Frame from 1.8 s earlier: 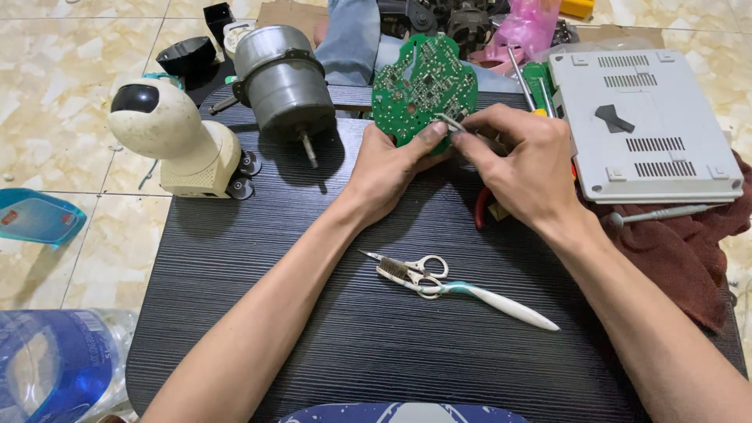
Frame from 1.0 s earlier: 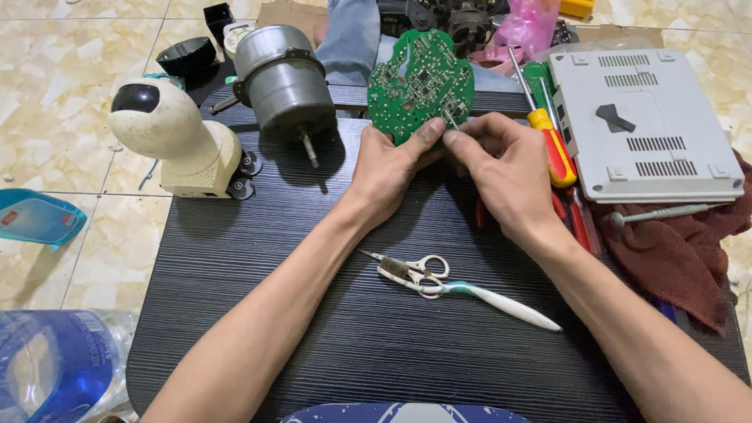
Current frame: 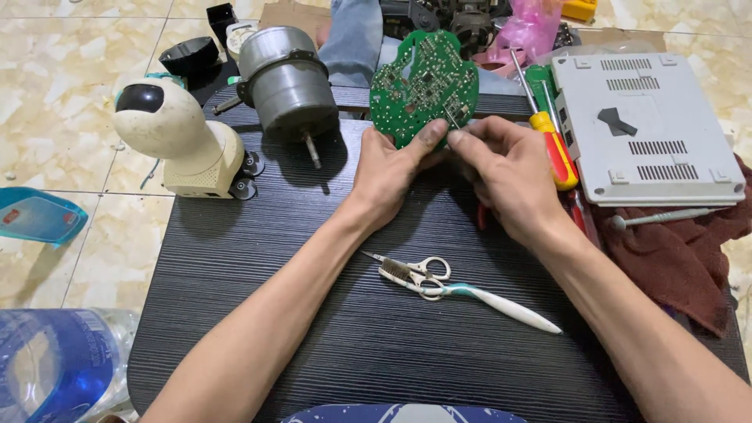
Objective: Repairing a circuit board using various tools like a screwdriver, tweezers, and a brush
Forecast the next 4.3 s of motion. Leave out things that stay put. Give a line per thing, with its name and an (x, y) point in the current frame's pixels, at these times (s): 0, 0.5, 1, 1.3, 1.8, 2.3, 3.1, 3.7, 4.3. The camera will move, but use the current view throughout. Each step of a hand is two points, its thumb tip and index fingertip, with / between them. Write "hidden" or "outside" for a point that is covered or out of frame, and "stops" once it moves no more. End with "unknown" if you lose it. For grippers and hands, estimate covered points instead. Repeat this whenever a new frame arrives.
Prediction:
left hand: (443, 124)/(440, 119) (444, 127)/(443, 115) (444, 125)/(445, 115) (447, 126)/(444, 116) (446, 126)/(446, 118) (451, 124)/(447, 119) (441, 124)/(439, 110) (453, 125)/(446, 124) (459, 126)/(450, 134)
right hand: (457, 136)/(455, 142) (452, 141)/(455, 139) (456, 146)/(459, 142) (459, 144)/(456, 146) (459, 143)/(461, 143) (457, 139)/(460, 151) (454, 129)/(458, 128) (460, 132)/(459, 120) (457, 137)/(452, 130)

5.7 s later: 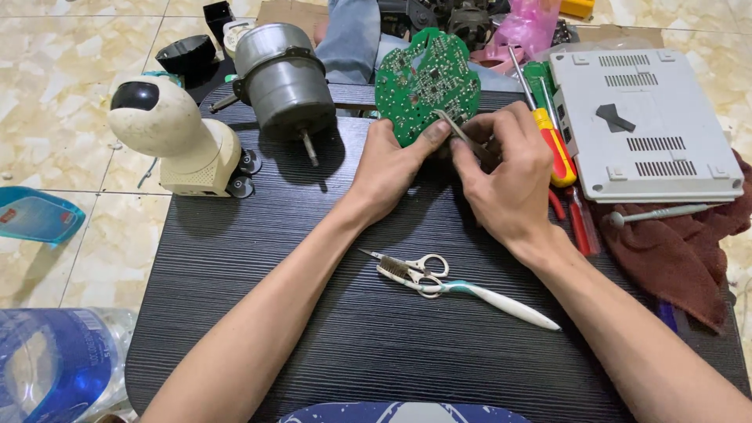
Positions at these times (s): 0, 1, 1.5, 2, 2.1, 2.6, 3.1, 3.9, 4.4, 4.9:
left hand: (457, 115)/(445, 137) (450, 125)/(448, 128) (448, 126)/(445, 130) (454, 122)/(448, 134) (455, 122)/(447, 137) (457, 122)/(448, 135) (452, 126)/(450, 129) (449, 128)/(448, 125) (448, 120)/(444, 125) (448, 128)/(446, 128)
right hand: (455, 143)/(465, 132) (454, 145)/(464, 144) (451, 145)/(460, 144) (454, 143)/(464, 142) (453, 147)/(463, 144) (455, 145)/(464, 145) (452, 144)/(460, 147) (455, 145)/(464, 147) (454, 141)/(462, 141) (453, 146)/(459, 146)

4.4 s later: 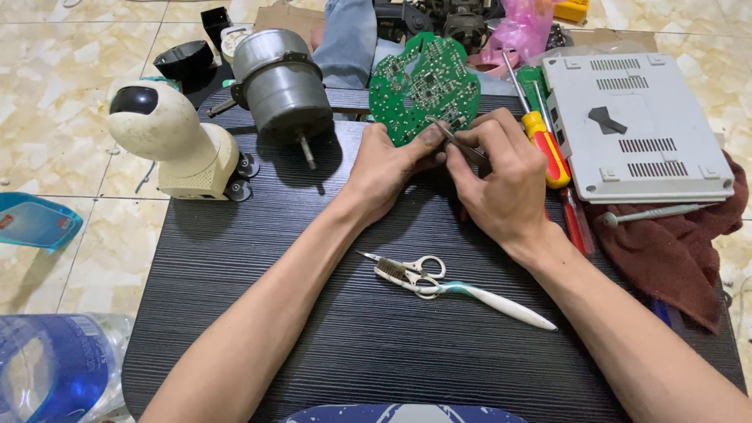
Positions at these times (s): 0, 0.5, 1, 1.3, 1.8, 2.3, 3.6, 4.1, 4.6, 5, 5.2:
metal tweezers: (465, 150) (466, 154) (467, 158) (467, 151) (465, 147) (465, 138) (465, 141) (463, 141) (459, 131) (466, 131) (466, 134)
left hand: (444, 121)/(441, 127) (445, 129)/(443, 130) (449, 134)/(446, 132) (445, 130)/(442, 131) (449, 130)/(446, 144) (457, 130)/(448, 146) (458, 122)/(450, 143) (453, 124)/(445, 144) (432, 118)/(428, 133) (440, 119)/(424, 107) (441, 120)/(432, 102)
right hand: (451, 142)/(459, 143) (450, 147)/(455, 148) (454, 153)/(459, 154) (457, 147)/(461, 148) (453, 150)/(460, 148) (456, 146)/(460, 144) (459, 141)/(464, 142) (457, 138)/(461, 142) (448, 138)/(451, 129) (455, 138)/(460, 126) (461, 136)/(462, 128)

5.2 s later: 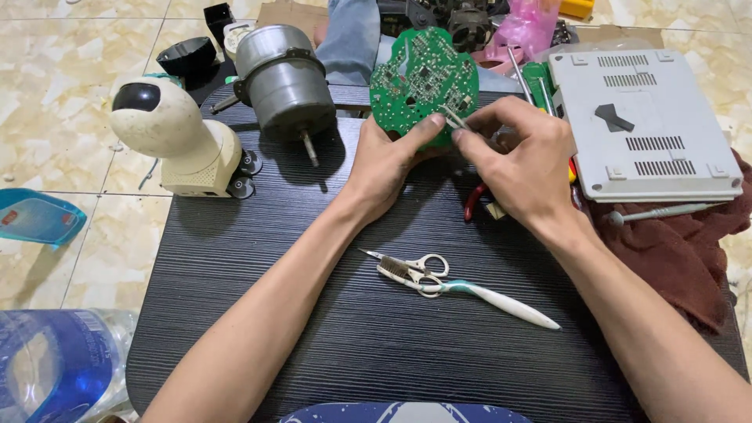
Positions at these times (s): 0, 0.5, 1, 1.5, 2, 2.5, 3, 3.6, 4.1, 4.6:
green circuit board: (424, 86) (425, 82) (420, 83) (416, 95) (404, 98) (405, 98) (407, 99) (412, 100) (410, 99) (398, 92)
metal tweezers: (470, 132) (466, 127) (461, 131) (470, 126) (490, 129) (497, 162) (500, 162) (438, 172) (485, 142) (452, 138)
left hand: (445, 117)/(436, 100) (440, 118)/(437, 105) (438, 114)/(433, 104) (430, 98)/(423, 107) (416, 107)/(399, 109) (420, 102)/(402, 102) (389, 96)/(407, 92) (416, 82)/(408, 98) (426, 97)/(413, 92) (418, 96)/(408, 100)
right hand: (464, 134)/(466, 126) (457, 134)/(460, 127) (451, 139)/(454, 132) (465, 133)/(468, 124) (479, 127)/(491, 125) (506, 182)/(502, 154) (505, 178)/(495, 156) (424, 186)/(431, 162) (479, 151)/(484, 148) (443, 144)/(450, 131)

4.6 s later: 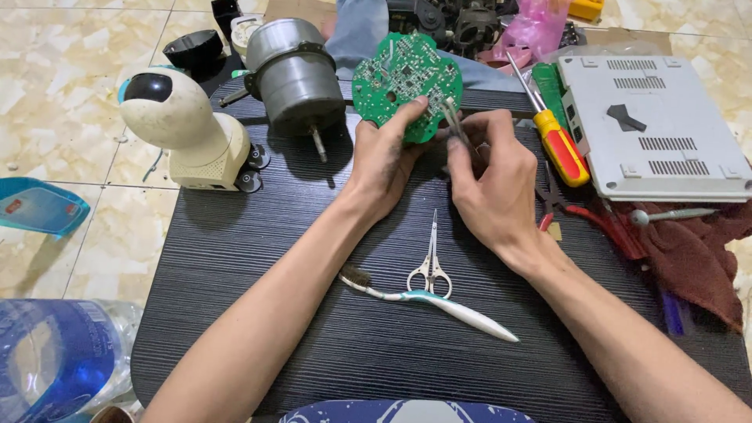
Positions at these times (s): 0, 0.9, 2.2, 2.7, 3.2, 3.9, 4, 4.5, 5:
green circuit board: (408, 87) (419, 99) (424, 97) (420, 96) (419, 91) (424, 83) (423, 83) stops
metal tweezers: (462, 134) (475, 126) (482, 114) (480, 114) (472, 125) (481, 114) (479, 116) (474, 120) (474, 119)
left hand: (427, 91)/(416, 95) (439, 108)/(421, 101) (434, 91)/(410, 102) (428, 90)/(408, 101) (397, 78)/(399, 96) (420, 86)/(416, 96) (424, 91)/(414, 99) (402, 79)/(408, 88) (408, 82)/(410, 91)
right hand: (452, 140)/(460, 127) (467, 127)/(465, 112) (485, 125)/(482, 108) (483, 124)/(478, 112) (468, 129)/(468, 125) (482, 122)/(479, 116) (478, 123)/(475, 118) stops

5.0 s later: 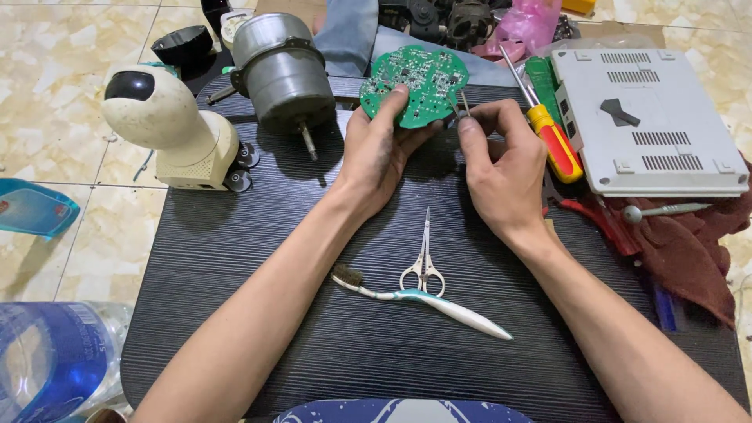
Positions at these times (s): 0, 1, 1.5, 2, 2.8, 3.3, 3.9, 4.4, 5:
green circuit board: (414, 86) (412, 78) (411, 73) (415, 68) (415, 70) (408, 69) (416, 83) (415, 82) (421, 90)
metal tweezers: (468, 118) (470, 116) (463, 120) (454, 137) (462, 130) (431, 187) (434, 246) stops
red-handled pliers: (553, 201) (553, 201) (553, 201) (553, 201) (553, 201) (553, 201) (499, 191) (457, 183) (458, 152)
left hand: (402, 80)/(404, 90) (383, 74)/(392, 92) (396, 80)/(403, 88) (401, 89)/(419, 101) (398, 87)/(421, 97) (391, 82)/(415, 86) (403, 90)/(421, 93) (403, 89)/(420, 94) (403, 99)/(417, 111)
right hand: (469, 121)/(467, 118) (473, 121)/(467, 120) (465, 126)/(463, 123) (450, 141)/(455, 139) (457, 136)/(459, 135) (425, 195)/(411, 180) (517, 193)/(537, 174) (448, 189)/(454, 150) (451, 159)/(447, 120)

